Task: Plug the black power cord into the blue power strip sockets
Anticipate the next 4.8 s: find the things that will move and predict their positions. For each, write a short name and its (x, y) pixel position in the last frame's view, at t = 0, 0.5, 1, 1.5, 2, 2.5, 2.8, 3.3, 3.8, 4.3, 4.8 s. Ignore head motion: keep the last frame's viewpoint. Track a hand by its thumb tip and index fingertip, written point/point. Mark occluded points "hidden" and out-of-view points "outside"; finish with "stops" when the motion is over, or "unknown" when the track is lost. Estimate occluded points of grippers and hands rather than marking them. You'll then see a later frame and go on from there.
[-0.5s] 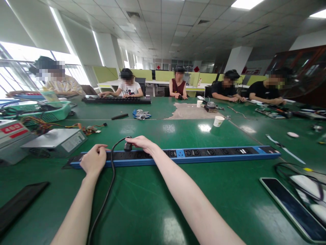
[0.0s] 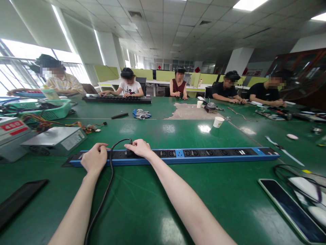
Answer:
black power cord with plug: (129, 152) (129, 151) (129, 151) (129, 145) (148, 144) (161, 150) (164, 144) (161, 139) (163, 150) (159, 153) (160, 153)
left hand: (103, 147)/(105, 147) (104, 147)/(104, 147) (104, 147)/(104, 148) (104, 147)/(104, 148) (105, 146)/(107, 146) (149, 140)/(150, 141) (146, 136)/(145, 143) (154, 147)/(153, 156) (176, 174)/(175, 180) (145, 148)/(145, 149) (145, 147)/(145, 149)
right hand: (123, 146)/(134, 151) (124, 146)/(135, 151) (125, 148)/(130, 149) (126, 140)/(130, 144) (146, 136)/(145, 142) (158, 143)/(158, 149) (161, 147)/(162, 144) (163, 137)/(161, 137) (160, 145)/(161, 147) (156, 149)/(159, 147) (158, 149)/(158, 147)

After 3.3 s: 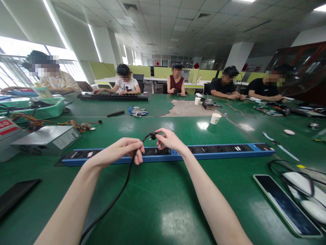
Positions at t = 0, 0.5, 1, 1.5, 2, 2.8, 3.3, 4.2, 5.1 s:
black power cord with plug: (153, 136) (155, 148) (152, 150) (153, 151) (152, 151) (149, 151) (149, 151) (177, 147) (176, 150)
left hand: (143, 145)/(143, 154) (165, 172)/(164, 178) (139, 146)/(140, 147) stops
right hand: (155, 134)/(154, 135) (153, 143)/(154, 145) (149, 147)/(152, 145) (151, 147)/(152, 145) (147, 150)/(147, 147) (148, 147)/(151, 147) (148, 149)/(149, 148) (177, 142)/(177, 142) (175, 147)/(175, 147)

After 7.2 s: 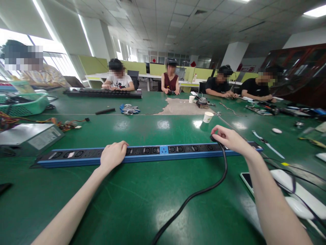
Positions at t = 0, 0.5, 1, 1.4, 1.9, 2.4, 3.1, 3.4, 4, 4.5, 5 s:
black power cord with plug: (214, 137) (207, 145) (205, 145) (206, 144) (204, 144) (204, 144) (204, 144) (204, 144) (208, 140) (231, 141) (226, 144)
right hand: (213, 135)/(214, 136) (211, 149)/(206, 144) (201, 140)/(207, 143) (203, 140)/(208, 145) (200, 141)/(204, 144) (204, 142)/(202, 144) (202, 139)/(200, 143) (203, 139)/(201, 143) (208, 134)/(204, 139) (227, 146)/(225, 143) (226, 147)/(225, 143)

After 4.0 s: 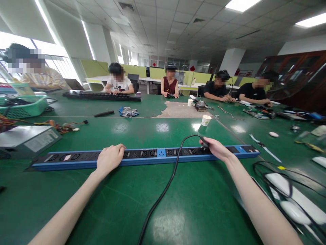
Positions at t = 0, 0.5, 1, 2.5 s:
black power cord with plug: (205, 144) (227, 144) (223, 147) (217, 149)
right hand: (204, 137)/(201, 142) (223, 149)/(221, 147) (222, 150)/(222, 147) (216, 150)/(217, 148)

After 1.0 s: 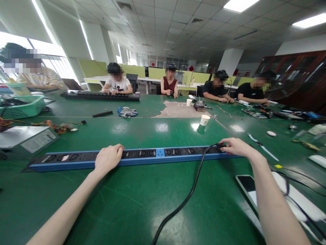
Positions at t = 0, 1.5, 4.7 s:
black power cord with plug: (221, 146) (215, 148) (240, 147)
right hand: (221, 150)/(220, 146) (215, 149)/(215, 147) (242, 147)/(242, 146)

